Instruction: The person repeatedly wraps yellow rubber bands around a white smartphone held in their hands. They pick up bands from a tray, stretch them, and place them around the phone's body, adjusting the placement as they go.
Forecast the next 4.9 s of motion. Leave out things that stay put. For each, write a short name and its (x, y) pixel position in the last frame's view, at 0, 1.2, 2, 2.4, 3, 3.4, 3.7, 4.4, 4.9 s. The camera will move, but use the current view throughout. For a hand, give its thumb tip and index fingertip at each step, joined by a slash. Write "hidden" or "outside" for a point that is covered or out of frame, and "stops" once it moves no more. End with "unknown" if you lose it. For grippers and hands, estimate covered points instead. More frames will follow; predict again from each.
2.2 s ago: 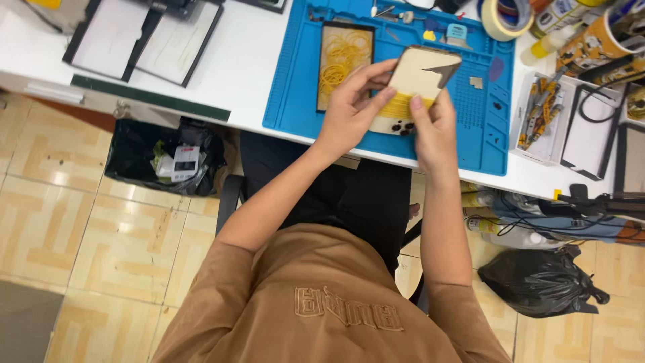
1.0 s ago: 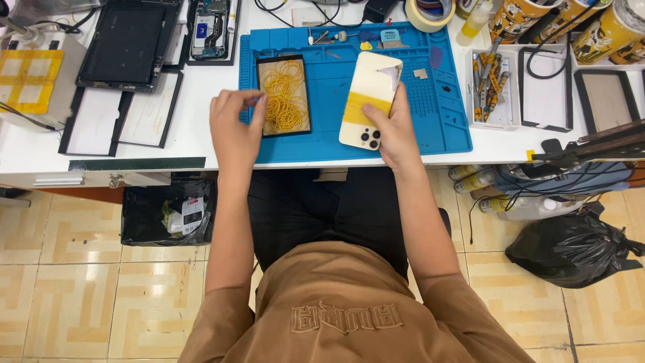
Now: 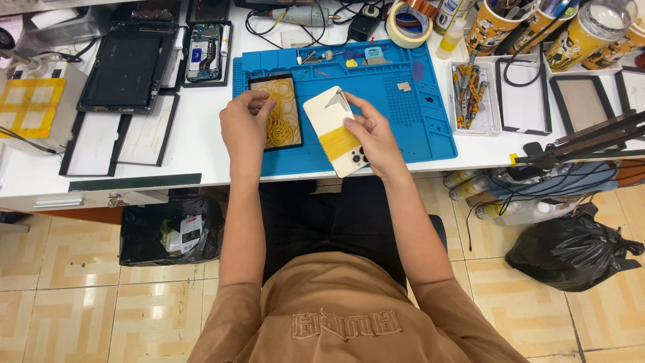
white smartphone wrapped in yellow bands: (337, 131) (331, 166) (345, 129) (336, 228) (334, 128) (334, 117) (336, 116) (330, 116) (345, 110)
yellow rubber band: hidden (314, 137) (316, 137) (315, 203) (327, 118) (331, 109) (334, 108) (328, 110) (345, 104)
left hand: (271, 102)/(267, 98) (340, 124)/(336, 111) (302, 148)/(303, 150) (316, 154)/(326, 185) (320, 137)/(324, 130) (317, 118)/(307, 103) (318, 119)/(309, 95) (312, 116)/(308, 98) (327, 124)/(323, 111)
right hand: (345, 118)/(342, 96) (333, 150)/(326, 137) (358, 114)/(355, 113) (331, 207)/(321, 205) (354, 118)/(351, 103) (353, 111)/(350, 99) (354, 112)/(353, 99) (344, 118)/(354, 93) (361, 111)/(371, 97)

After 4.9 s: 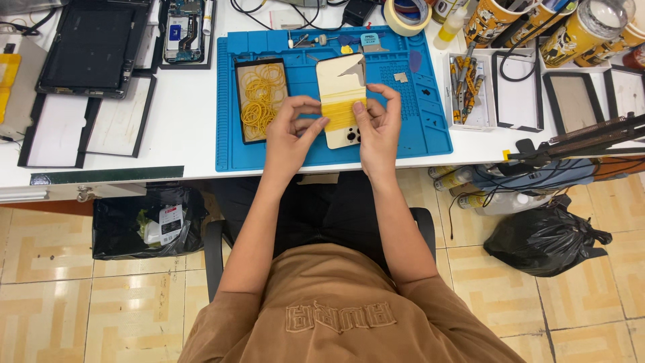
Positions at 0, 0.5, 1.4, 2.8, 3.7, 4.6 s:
left hand: (323, 116)/(319, 101) (333, 128)/(323, 110) (335, 130)/(321, 108) (336, 135)/(324, 119) (264, 120)/(246, 113) (292, 115)/(226, 84)
right hand: (359, 103)/(370, 87) (365, 103)/(377, 90) (366, 107)/(381, 100) (381, 105)/(383, 106) (365, 95)/(359, 95) (360, 99)/(355, 99)

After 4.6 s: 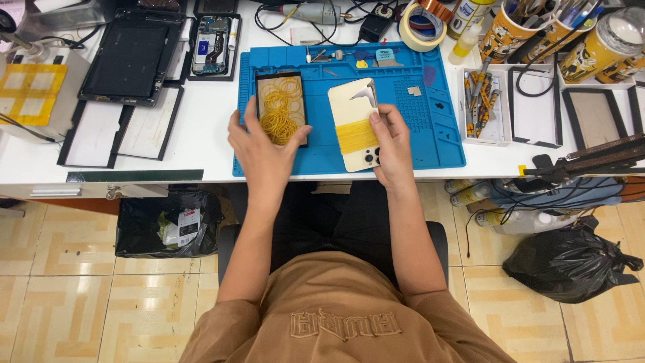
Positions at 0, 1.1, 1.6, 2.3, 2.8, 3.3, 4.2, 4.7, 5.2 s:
white smartphone wrapped in yellow bands: (356, 125) (340, 84) (328, 85) (328, 82) (355, 46) (327, 121) (345, 52) (332, 61) (331, 61)
black tray of yellow rubber bands: (281, 110) (279, 84) stops
yellow rubber band: hidden hidden hidden (315, 45) (334, 33) (314, 118) (339, 42) (329, 51) (330, 53)
left hand: (307, 127)/(247, 97) (295, 74)/(283, 62) (290, 59)/(291, 51) (308, 25)/(305, 9) (320, 40)/(316, 31) (309, 36)/(301, 89) (311, 44)/(308, 29) (317, 56)/(318, 47) (312, 51)/(317, 35)
right hand: (372, 113)/(368, 113) (347, 68)/(343, 70) (325, 65)/(324, 71) (325, 59)/(325, 59) (366, 28)/(369, 29) (313, 107)/(314, 108) (356, 31)/(353, 29) (348, 39)/(347, 48) (350, 47)/(349, 35)

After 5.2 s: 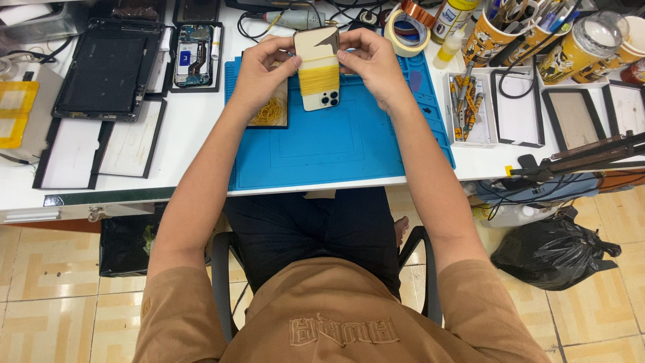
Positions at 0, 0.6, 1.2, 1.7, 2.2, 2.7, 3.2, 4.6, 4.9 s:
white smartphone wrapped in yellow bands: (319, 69) (318, 69) (318, 69) (318, 70) (319, 70) (319, 71) (320, 70) (330, 69) (322, 86)
left hand: (298, 59)/(303, 43) (301, 63)/(304, 44) (302, 65)/(304, 44) (301, 68)/(304, 46) (301, 70)/(306, 48) (301, 71)/(306, 47) (302, 68)/(308, 48) (283, 92)/(283, 83) (275, 80)/(274, 79)
right hand: (337, 54)/(335, 42) (338, 59)/(336, 45) (339, 62)/(339, 51) (337, 63)/(334, 48) (336, 63)/(334, 50) (337, 64)/(336, 52) (340, 65)/(340, 55) (338, 50)/(333, 55) (326, 64)/(325, 70)

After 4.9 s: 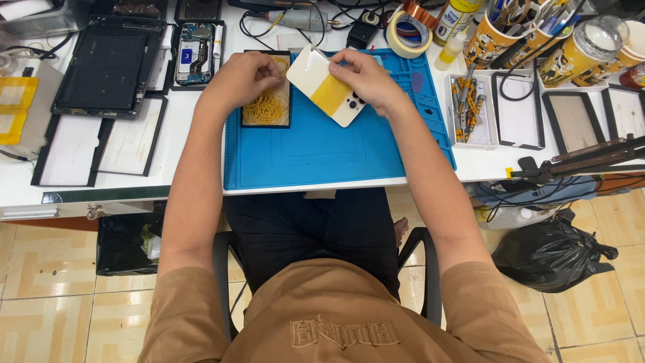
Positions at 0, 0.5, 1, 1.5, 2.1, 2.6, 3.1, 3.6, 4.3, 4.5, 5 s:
white smartphone wrapped in yellow bands: (326, 87) (327, 94) (327, 107) (355, 61) (343, 103) (328, 79) (321, 75) (326, 74) (330, 76) stops
yellow rubber band: hidden hidden (308, 69) (328, 61) (331, 95) (322, 69) (318, 60) (325, 62) (329, 66) stops
left hand: (278, 80)/(277, 79) (275, 59)/(280, 48) (303, 59)/(296, 52) (310, 67)/(315, 60) (323, 87)/(339, 74) (313, 64)/(312, 38) (304, 58)/(299, 31) (309, 67)/(303, 40) (309, 63)/(305, 43) (310, 68)/(306, 45) (314, 69)/(309, 48)
right hand: (330, 65)/(328, 71) (325, 73)/(327, 74) (318, 87)/(311, 86) (360, 37)/(352, 43) (332, 80)/(328, 81) (334, 55)/(331, 53) (335, 51)/(336, 52) (344, 54)/(350, 60) (348, 62)/(352, 59) (347, 60)/(353, 59) (346, 66)/(354, 66)

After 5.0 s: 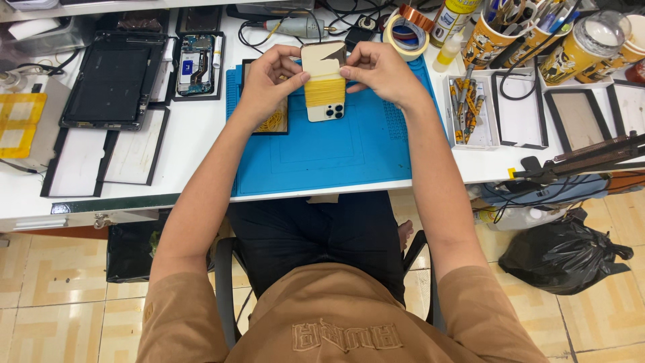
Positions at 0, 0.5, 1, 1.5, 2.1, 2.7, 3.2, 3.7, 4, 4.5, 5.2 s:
left hand: (307, 75)/(303, 54) (306, 78)/(305, 54) (308, 82)/(307, 62) (308, 81)/(307, 63) (306, 81)/(302, 63) (301, 79)/(294, 67) (304, 79)/(297, 67) (308, 81)/(300, 63) (305, 79)/(298, 61) (304, 78)/(298, 62) (271, 94)/(270, 90)
right hand: (340, 71)/(347, 70) (340, 72)/(342, 63) (340, 73)/(344, 74) (336, 71)/(342, 72) (340, 68)/(338, 69) (337, 68)/(337, 70) (339, 69)/(343, 66) (343, 73)/(340, 66) (341, 71)/(338, 65) (335, 67)/(327, 62) (327, 72)/(323, 60)

